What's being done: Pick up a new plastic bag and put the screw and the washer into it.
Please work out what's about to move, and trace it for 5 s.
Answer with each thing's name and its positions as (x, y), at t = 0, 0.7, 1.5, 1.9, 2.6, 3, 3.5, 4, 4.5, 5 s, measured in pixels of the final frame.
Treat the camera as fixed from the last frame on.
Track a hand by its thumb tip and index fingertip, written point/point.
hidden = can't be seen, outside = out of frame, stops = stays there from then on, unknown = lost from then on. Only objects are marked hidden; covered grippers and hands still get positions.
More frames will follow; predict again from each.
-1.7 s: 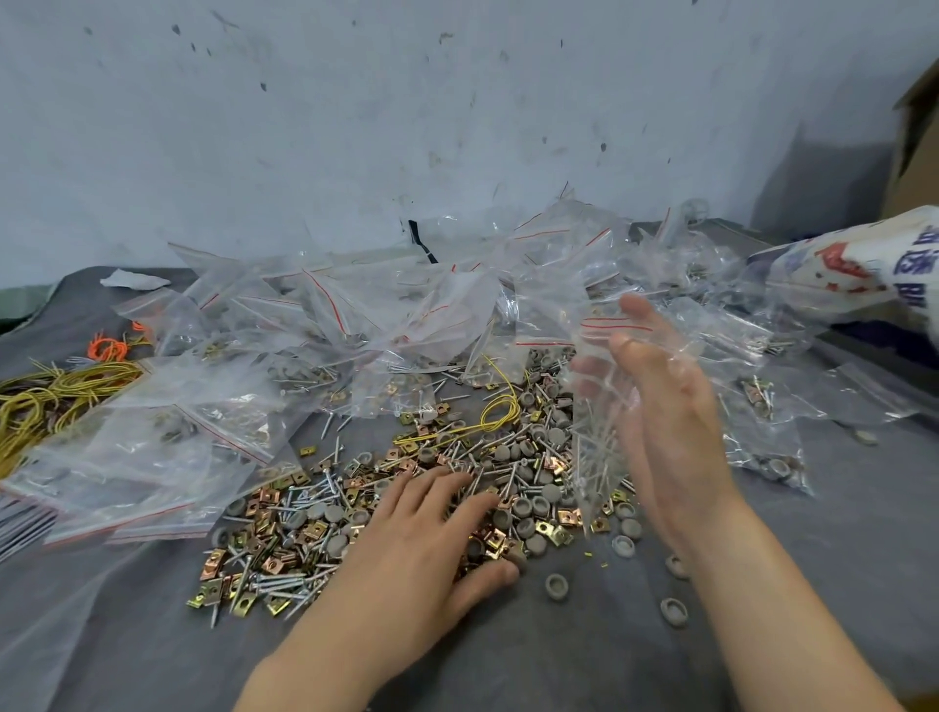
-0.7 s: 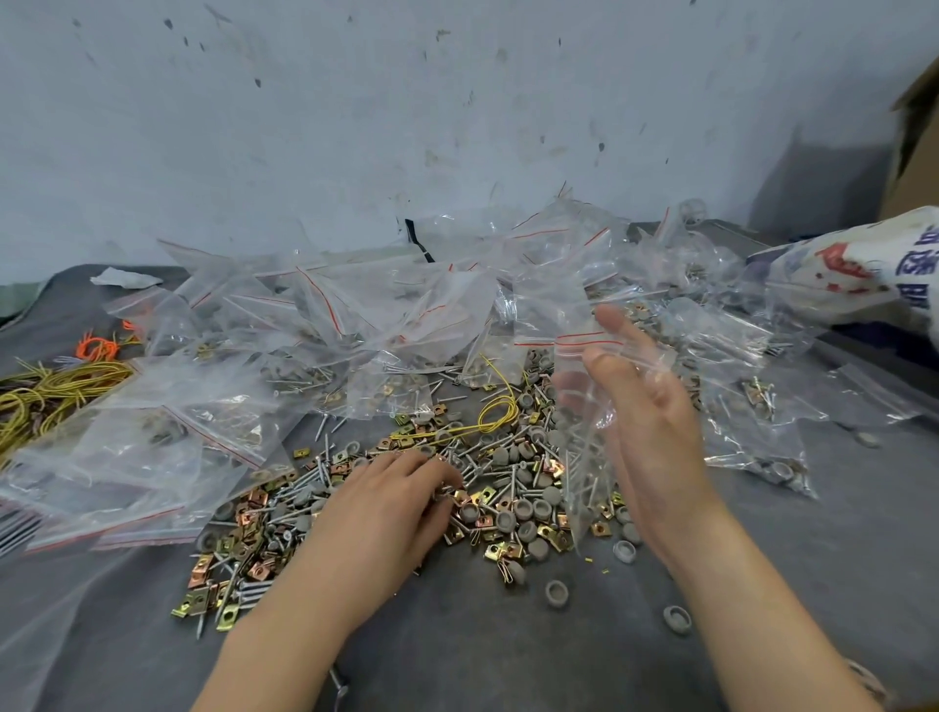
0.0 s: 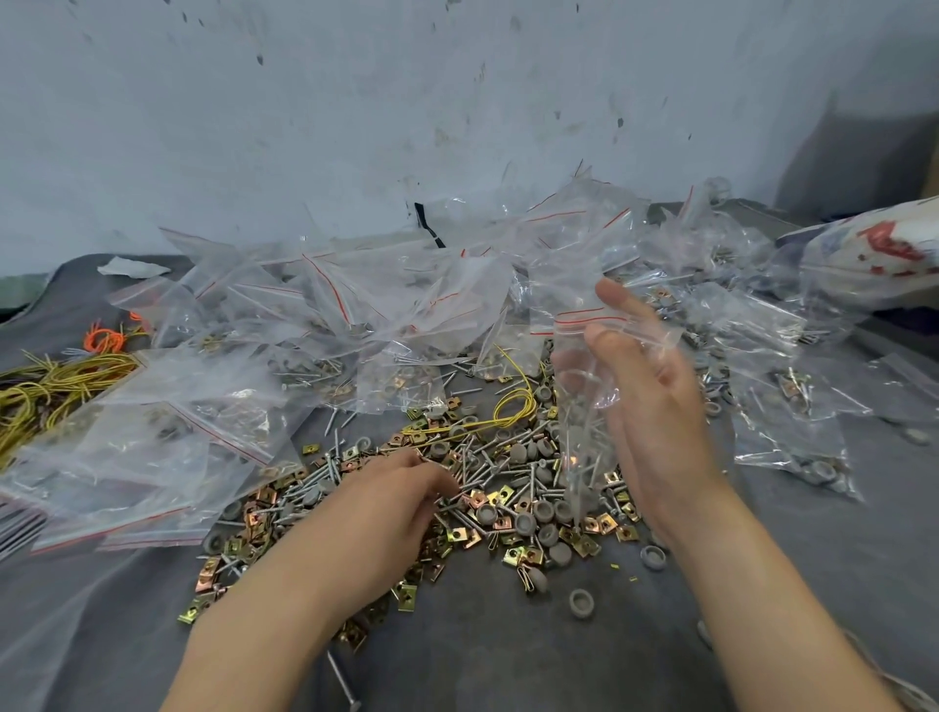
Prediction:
clear zip bag with red seal: (590, 404) (593, 413) (584, 415) (588, 413) (587, 417) (579, 423) (570, 434) (556, 456) (576, 455) (619, 433)
thin silver screw: hidden hidden (438, 420) (419, 399) (426, 402) (416, 398) (433, 397) (514, 340) hidden hidden
left hand: (437, 482)/(471, 469) (403, 451)/(430, 412) (437, 421)/(446, 396) (429, 416)/(431, 372) (433, 412)/(439, 379) (422, 409)/(432, 370) (431, 403)/(444, 362) (515, 329)/(521, 308) (466, 347)/(464, 326) (466, 470)/(470, 445)
right hand: (584, 328)/(576, 287) (582, 339)/(588, 290) (555, 354)/(572, 288) (561, 356)/(578, 285) (559, 355)/(574, 289) (554, 364)/(570, 293) (543, 372)/(563, 304) (499, 422)/(541, 312) (531, 412)/(565, 315) (594, 372)/(627, 291)

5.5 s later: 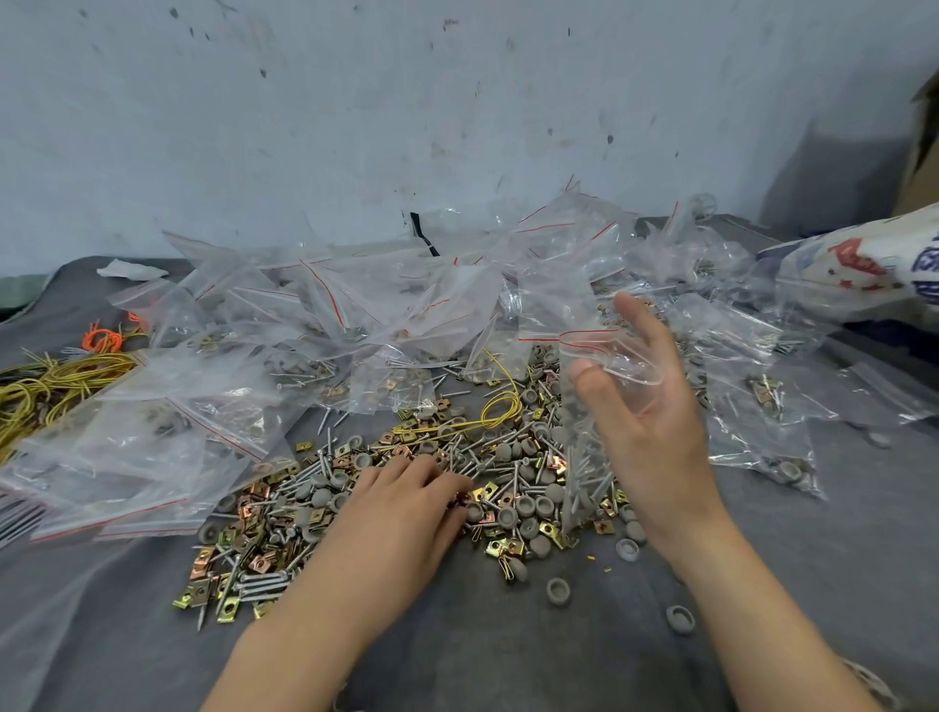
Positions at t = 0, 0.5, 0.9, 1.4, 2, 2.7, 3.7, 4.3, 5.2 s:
clear zip bag with red seal: (593, 426) (595, 426) (595, 426) (591, 424) (585, 432) (553, 445) (584, 436) (590, 433) (589, 431)
left hand: (472, 498)/(480, 466) (465, 490)/(475, 474) (467, 483)/(474, 471) (458, 453)/(472, 445) (458, 432)/(475, 416) (511, 317)/(512, 276) (470, 501)/(478, 497) (452, 485)/(460, 465) (464, 481)/(459, 478)
right hand: (575, 364)/(609, 293) (575, 364)/(610, 296) (576, 364)/(609, 298) (571, 362)/(607, 295) (564, 373)/(592, 305) (509, 402)/(554, 310) (556, 381)/(596, 307) (563, 378)/(601, 303) (563, 375)/(604, 302)

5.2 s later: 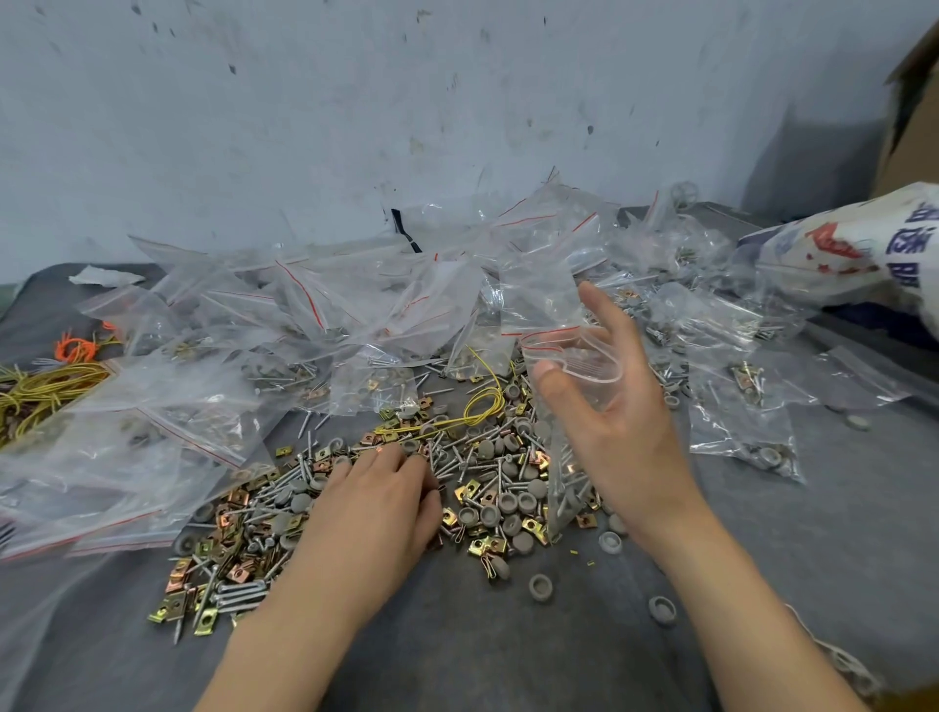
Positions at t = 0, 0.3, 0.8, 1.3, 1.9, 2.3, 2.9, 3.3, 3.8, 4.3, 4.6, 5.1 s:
clear zip bag with red seal: (566, 426) (562, 425) (536, 456) (530, 460) (535, 460) (531, 460) (534, 448) (552, 443) (565, 437) stops
brass square clip washer: hidden hidden (456, 385) (469, 389) (484, 383) (478, 387) hidden hidden hidden hidden hidden hidden
brass square clip washer: hidden hidden hidden hidden hidden hidden hidden hidden (410, 397) (413, 400) (418, 398) (443, 388)
left hand: (445, 480)/(440, 477) (435, 437)/(435, 439) (454, 404)/(453, 390) (466, 403)/(469, 379) (434, 385)/(459, 378) (464, 387)/(482, 404) (487, 318)/(509, 310) (395, 358)/(404, 336) (407, 390)/(438, 392) (416, 403)/(437, 386) (421, 414)/(440, 388) (436, 399)/(442, 377)
right hand: (538, 370)/(577, 295) (531, 371)/(563, 294) (485, 401)/(479, 365) (478, 401)/(468, 372) (491, 389)/(486, 378) (478, 402)/(478, 372) (482, 431)/(533, 302) (515, 395)/(563, 297) (536, 372)/(589, 286) (535, 373)/(589, 288) (537, 372)/(588, 289) (530, 376)/(583, 290)

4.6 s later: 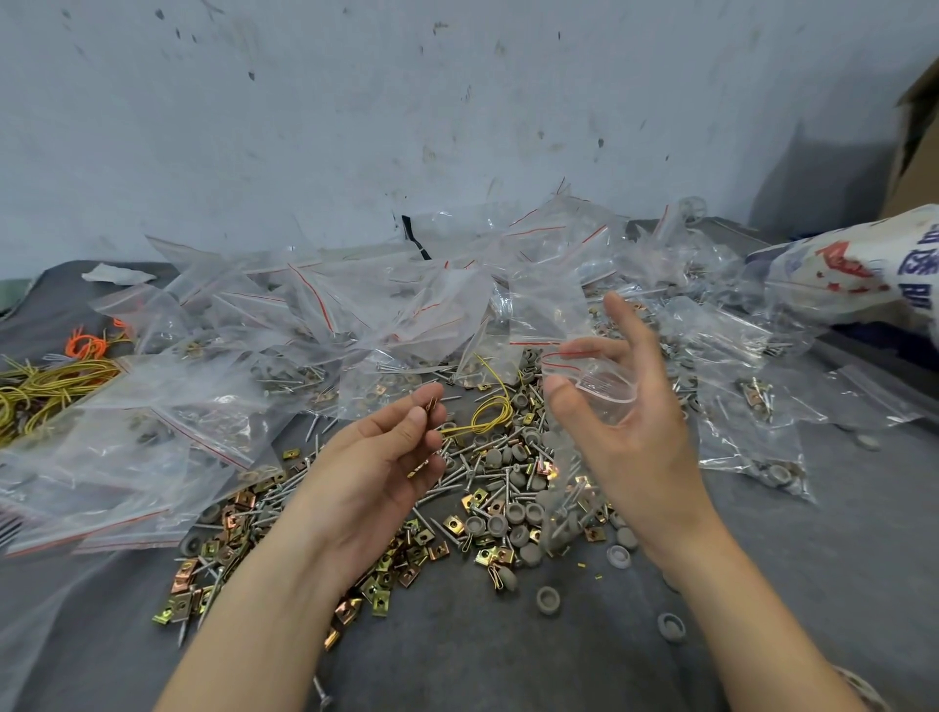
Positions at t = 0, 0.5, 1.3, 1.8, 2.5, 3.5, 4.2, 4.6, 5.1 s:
clear zip bag with red seal: (580, 448) (574, 450) (565, 464) (601, 443) (605, 427) (596, 427) (594, 428) stops
brass square clip washer: (430, 405) (455, 396) hidden hidden hidden hidden hidden hidden hidden
left hand: (432, 422)/(452, 396) (448, 407)/(455, 385) (549, 351)/(562, 321) (461, 441)/(472, 427) (472, 515)/(473, 486) (423, 464)/(451, 448) (433, 508)/(457, 475) (485, 520)/(477, 479) (469, 484)/(467, 487)
right hand: (550, 384)/(603, 302) (543, 387)/(598, 303) (516, 433)/(574, 312) (570, 387)/(621, 306) (594, 365)/(627, 298) (579, 363)/(613, 291) (569, 367)/(604, 295) stops

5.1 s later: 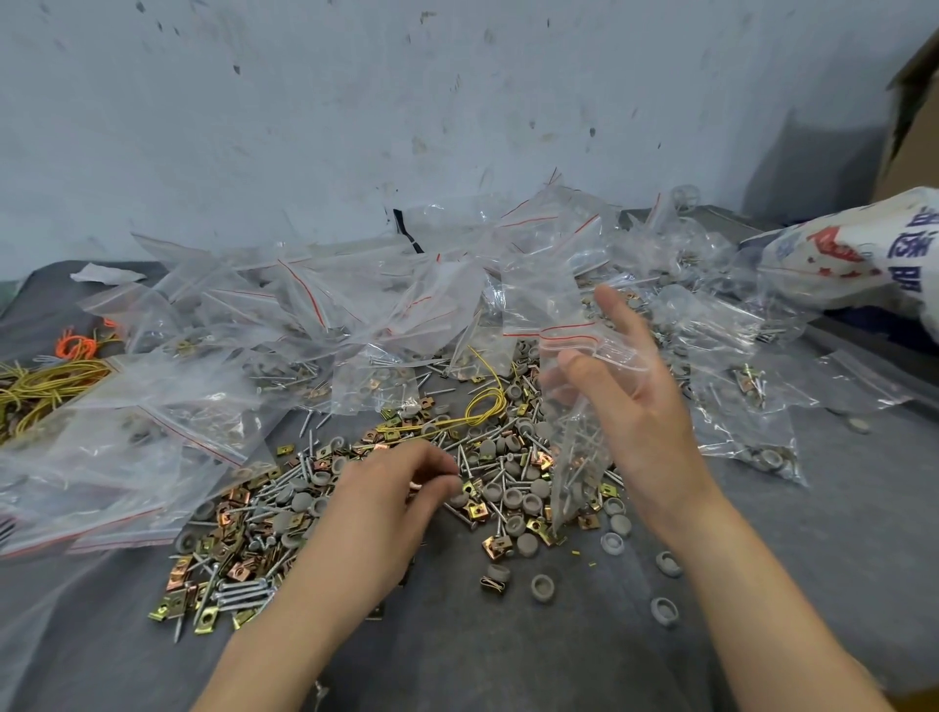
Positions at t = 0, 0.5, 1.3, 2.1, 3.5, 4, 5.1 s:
clear zip bag with red seal: (580, 420) (582, 419) (572, 427) (577, 431) (580, 423) (575, 423) (560, 441)
brass square clip washer: hidden (440, 427) (427, 392) hidden hidden hidden hidden
left hand: (462, 475)/(461, 478) (429, 430)/(450, 414) (423, 408)/(439, 389) (483, 330)/(497, 311) (482, 489)/(485, 481) (415, 409)/(434, 399) (471, 343)/(486, 328)
right hand: (559, 354)/(591, 285) (561, 355)/(593, 286) (552, 367)/(582, 287) (541, 379)/(581, 297) (554, 360)/(589, 287) (552, 360)/(587, 286) (520, 392)/(559, 303)

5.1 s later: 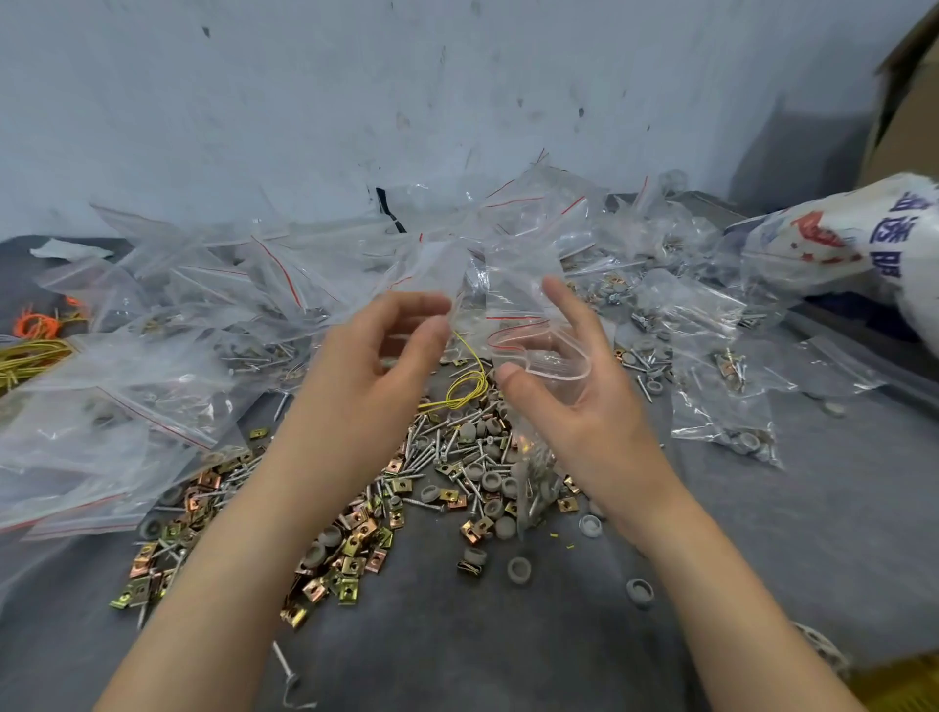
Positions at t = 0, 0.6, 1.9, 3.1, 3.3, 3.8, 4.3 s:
clear zip bag with red seal: (538, 423) (550, 408) (554, 413) (503, 429) (475, 433) (445, 441) (448, 446)
left hand: (448, 321)/(463, 305) (453, 494)/(470, 474) (403, 385)/(424, 362) (485, 374)/(493, 378) (426, 349)/(447, 352) (387, 387)/(398, 380) (390, 384)/(402, 383)
right hand: (499, 373)/(540, 282) (523, 350)/(562, 267) (524, 345)/(568, 254) (445, 388)/(523, 254) (445, 376)/(531, 250) (471, 368)/(498, 279) (419, 387)/(439, 291)

